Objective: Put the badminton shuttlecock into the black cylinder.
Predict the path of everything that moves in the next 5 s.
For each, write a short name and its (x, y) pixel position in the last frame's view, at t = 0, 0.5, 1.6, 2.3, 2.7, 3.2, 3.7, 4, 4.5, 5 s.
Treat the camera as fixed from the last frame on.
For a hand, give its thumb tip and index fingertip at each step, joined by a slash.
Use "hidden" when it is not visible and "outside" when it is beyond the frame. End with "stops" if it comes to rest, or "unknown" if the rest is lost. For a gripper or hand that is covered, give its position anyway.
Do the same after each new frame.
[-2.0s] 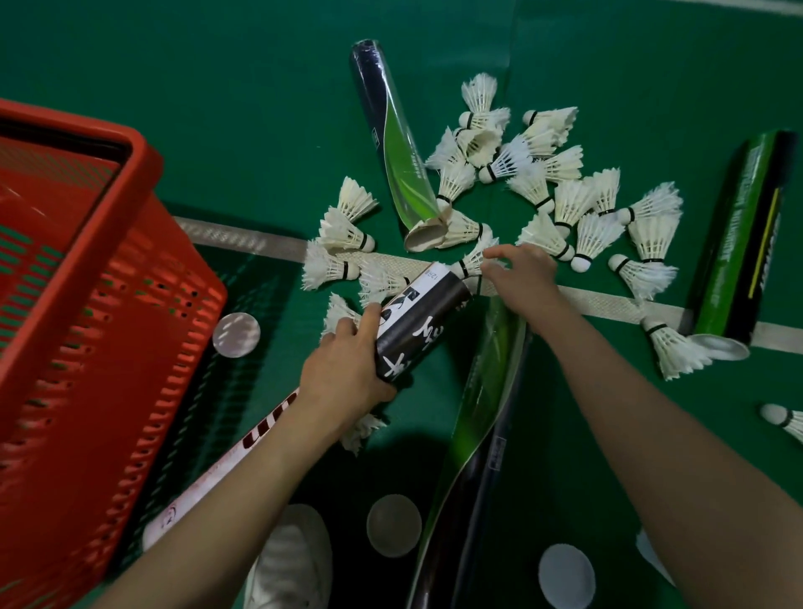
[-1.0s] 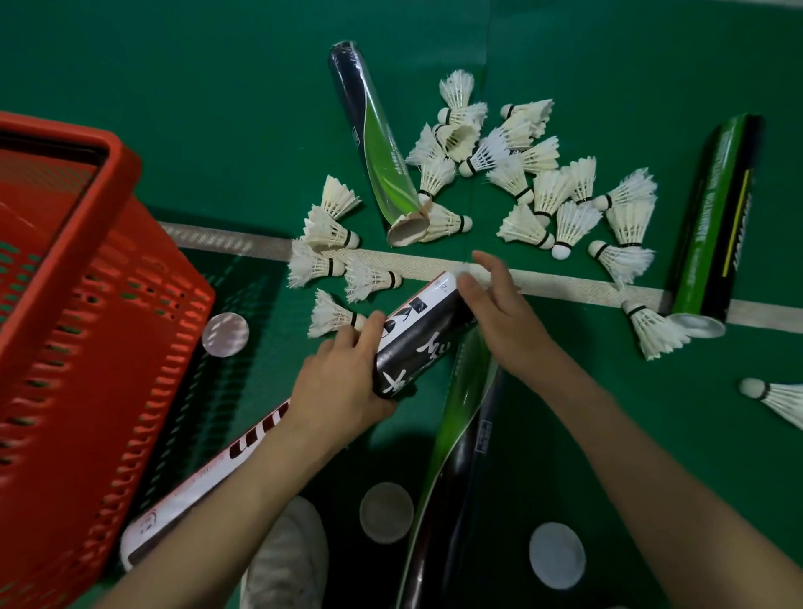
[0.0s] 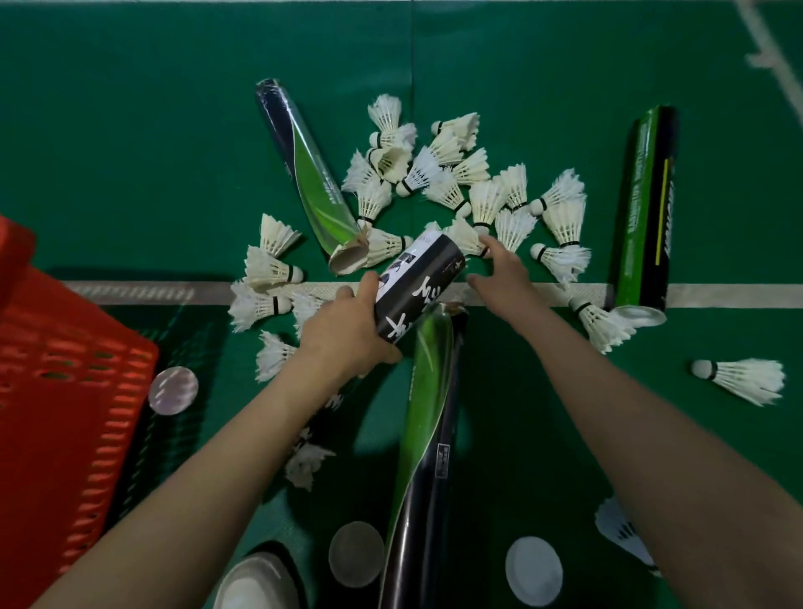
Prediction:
black, white and red shuttlecock tube: (329, 374) (318, 368) (311, 420) (332, 373) (307, 390) (306, 422) (319, 395) (327, 365) (318, 354) (299, 382)
white feather shuttlecock: (465, 239) (453, 249) hidden hidden hidden hidden hidden hidden hidden hidden
white feather shuttlecock: (513, 230) (513, 230) (513, 230) (505, 224) (496, 246) (460, 275) hidden hidden hidden hidden
white feather shuttlecock: (486, 203) (486, 203) (486, 203) (486, 203) (486, 203) (486, 203) (486, 203) (486, 203) (477, 204) (485, 234)
left hand: (403, 358)/(376, 282) (386, 355)/(361, 282) (399, 400)/(376, 310) (399, 355)/(378, 276) (386, 370)/(364, 288) (395, 404)/(375, 310) (394, 367)/(372, 283) (395, 342)/(373, 262) (393, 332)/(372, 253) (381, 358)/(360, 274)
right hand: (469, 274)/(477, 238) (471, 263)/(454, 235) (457, 257)/(436, 257) (488, 246)/(517, 193) (500, 231)/(502, 239) (466, 248)/(453, 243) (483, 238)/(473, 243) (473, 224)/(488, 194) (466, 232)/(487, 177) (489, 230)/(496, 222)

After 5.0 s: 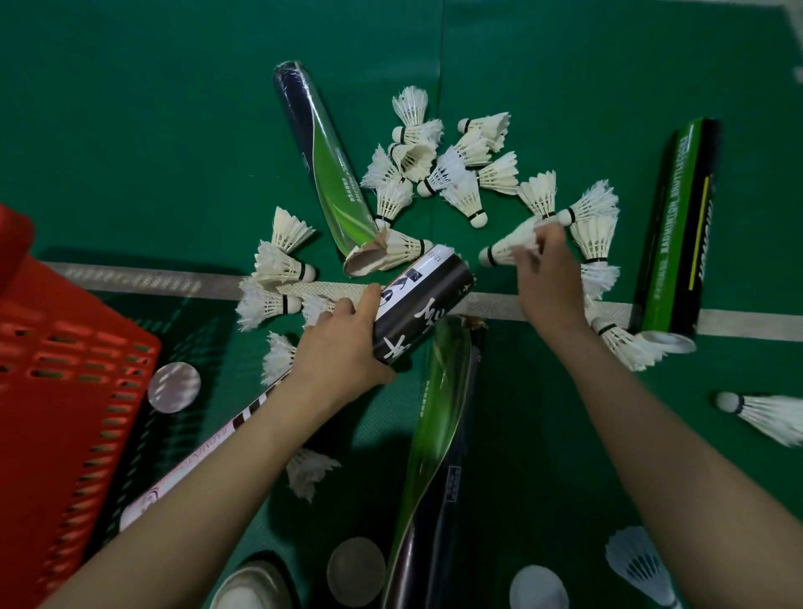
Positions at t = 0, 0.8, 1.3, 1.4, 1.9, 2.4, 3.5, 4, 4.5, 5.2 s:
black, white and red shuttlecock tube: (307, 393) (319, 452) (344, 422) (352, 415) (335, 398) (322, 436) (285, 417) (274, 407) (297, 435) (331, 472)
white feather shuttlecock: (598, 279) (598, 279) (586, 279) (583, 275) (544, 272) (513, 298) hidden hidden hidden hidden
white feather shuttlecock: (404, 249) (404, 249) (404, 249) (404, 249) (404, 249) (404, 249) (404, 249) (402, 272) (467, 262) (541, 366)
left hand: (395, 372)/(378, 281) (412, 442)/(403, 337) (436, 407)/(425, 315) (439, 400)/(430, 312) (423, 383)/(410, 291) (421, 422)/(413, 321) (345, 395)/(314, 314) (343, 385)/(300, 304) (361, 419)/(338, 327) (414, 477)/(410, 361)
right hand: (517, 243)/(525, 235) (509, 306)/(499, 268) (569, 290)/(573, 272) (565, 279)/(572, 263) (567, 263)/(561, 255) (505, 299)/(503, 271) (415, 279)/(400, 218) (408, 283)/(411, 258) (456, 288)/(470, 245) (556, 358)/(550, 357)

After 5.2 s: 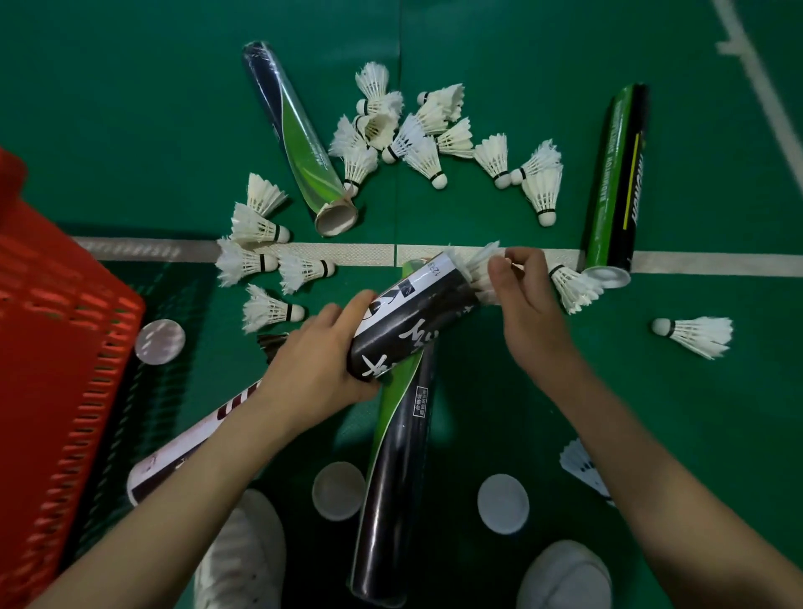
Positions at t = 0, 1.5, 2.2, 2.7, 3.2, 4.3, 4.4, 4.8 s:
black, white and red shuttlecock tube: (307, 379) (303, 385) (293, 382) (255, 421) (240, 473) (280, 439) (278, 434) (275, 416)
white feather shuttlecock: (483, 272) (462, 283) (456, 275) (500, 310) (478, 305) stops
white round plastic lid: (503, 504) (503, 504) (503, 504) (503, 504) (495, 501) (467, 335) (463, 325) (446, 304)
left hand: (382, 383)/(374, 283) (376, 385)/(370, 287) (369, 382)/(369, 286) (355, 403)/(353, 310) (361, 470)/(378, 379) (371, 437)/(371, 335) (372, 426)/(368, 325) (367, 396)/(355, 303)
right hand: (493, 261)/(490, 265) (427, 312)/(453, 270) (450, 287)/(443, 283) (525, 288)/(510, 292) (470, 525)/(494, 457) (465, 306)/(429, 288) (465, 291)/(428, 275) (407, 292)/(406, 259)

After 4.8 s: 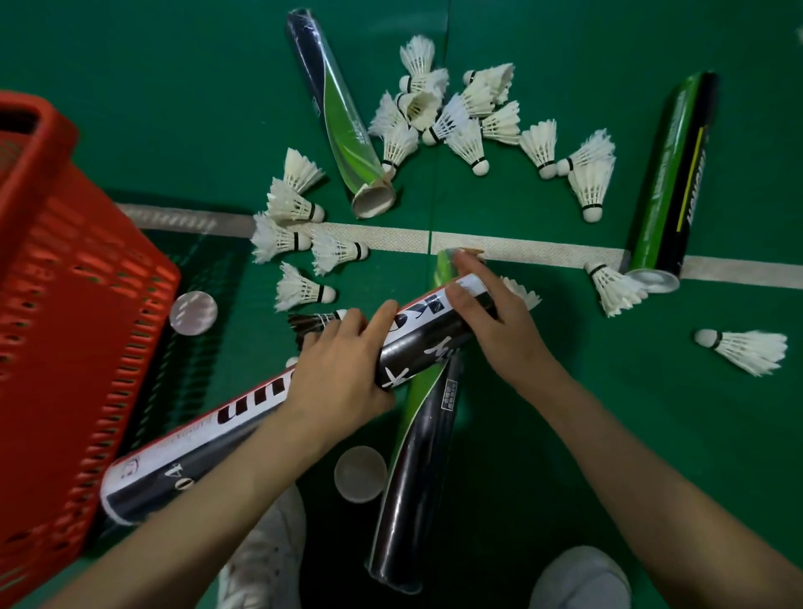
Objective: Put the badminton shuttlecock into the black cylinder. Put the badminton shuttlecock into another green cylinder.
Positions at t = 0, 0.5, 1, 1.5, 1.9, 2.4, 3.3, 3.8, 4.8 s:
black, white and red shuttlecock tube: (301, 396) (302, 386) (265, 416) (288, 395) (377, 363) (396, 375) (425, 305) stops
green and black tube with yellow stripe: (675, 181) (675, 181) (675, 181) (675, 181) (675, 181) (675, 181) (675, 181) (694, 171) (654, 196)
translucent round plastic lid: (360, 473) (360, 473) (360, 474) (372, 407) (451, 338) (484, 327) (535, 209) (521, 207) (497, 202)
left hand: (398, 386)/(392, 291) (378, 363)/(338, 281) (343, 360)/(286, 292) (356, 348)/(310, 277) (435, 283)/(384, 235) (444, 304)/(436, 275) (510, 227)/(513, 206) (541, 227)/(537, 189) (651, 139)/(606, 152)
right hand: (449, 285)/(449, 249) (428, 271)/(437, 267) (367, 461)/(353, 408) (379, 388)/(367, 364) (473, 315)/(471, 316) (513, 308)/(509, 309) (571, 191)/(589, 185) (636, 213)/(677, 164) (636, 222)/(665, 142)

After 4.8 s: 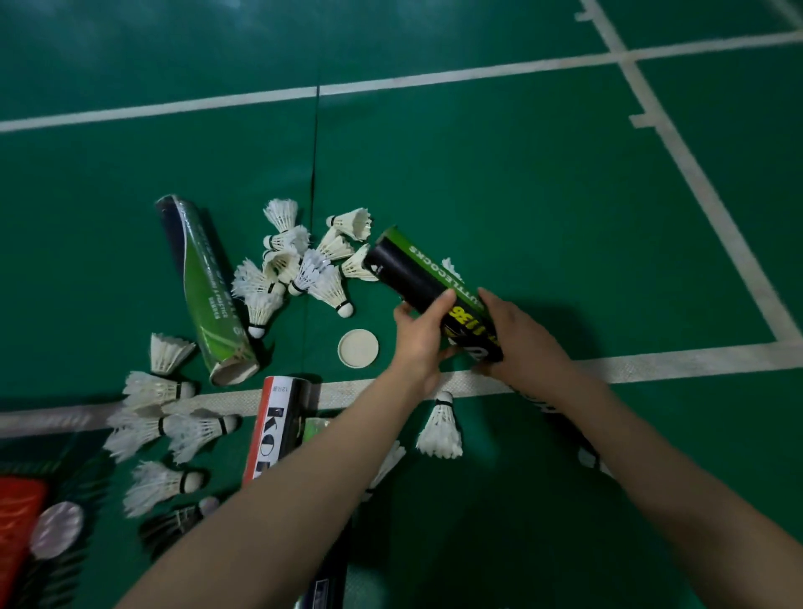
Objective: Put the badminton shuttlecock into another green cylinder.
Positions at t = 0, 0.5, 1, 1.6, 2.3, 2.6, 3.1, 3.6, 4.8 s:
green and black tube with yellow stripe: (483, 337) (515, 335) (533, 309) (532, 308) (518, 306) (533, 310) (572, 324) (588, 326) (596, 387)
white feather shuttlecock: (621, 458) (621, 458) (566, 375) (437, 340) (375, 337) (416, 334) hidden hidden hidden
white feather shuttlecock: (440, 427) (440, 427) (440, 427) (440, 427) (440, 427) (440, 427) (463, 431) (440, 392) (503, 494)
left hand: (454, 295)/(431, 300) (412, 318)/(407, 323) (465, 366)/(434, 356) (452, 358)/(431, 300) (391, 342)/(359, 326) (418, 326)/(399, 308) (482, 436)/(433, 399) (448, 404)/(444, 374) (536, 602)/(500, 570)
right hand: (472, 365)/(480, 285) (521, 354)/(488, 297) (575, 406)/(579, 370) (451, 331)/(435, 323) (445, 358)/(437, 301) (455, 356)/(446, 297) (495, 380)/(477, 331) (510, 377)/(495, 326) (544, 479)/(499, 434)

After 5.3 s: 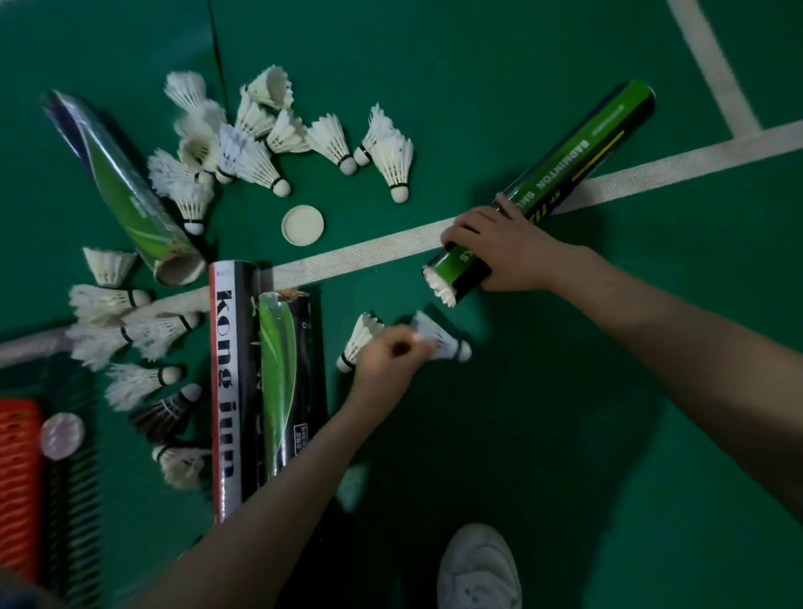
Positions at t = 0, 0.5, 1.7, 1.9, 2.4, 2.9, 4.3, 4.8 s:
green and black tube with yellow stripe: (542, 191) (449, 160) (440, 167) (449, 180) (438, 203) (441, 214) (437, 196) (476, 198)
bluish-white shuttlecock: (439, 339) (322, 195) hidden hidden hidden hidden hidden hidden
white feather shuttlecock: (261, 168) (261, 168) (261, 168) (262, 166) (274, 188) hidden hidden hidden
left hand: (437, 340)/(430, 355) (310, 196)/(326, 198) (272, 162)/(241, 148) (275, 169)/(249, 159) (278, 178)/(264, 183) (290, 185)/(304, 175) (290, 168)/(297, 151) (318, 141)/(314, 98)
right hand: (478, 279)/(443, 238) (374, 220)/(350, 158) (339, 190)/(332, 134) (341, 205)/(329, 151) (334, 221)/(326, 157) (339, 236)/(328, 175) (330, 213)/(321, 152) (363, 203)/(364, 142)

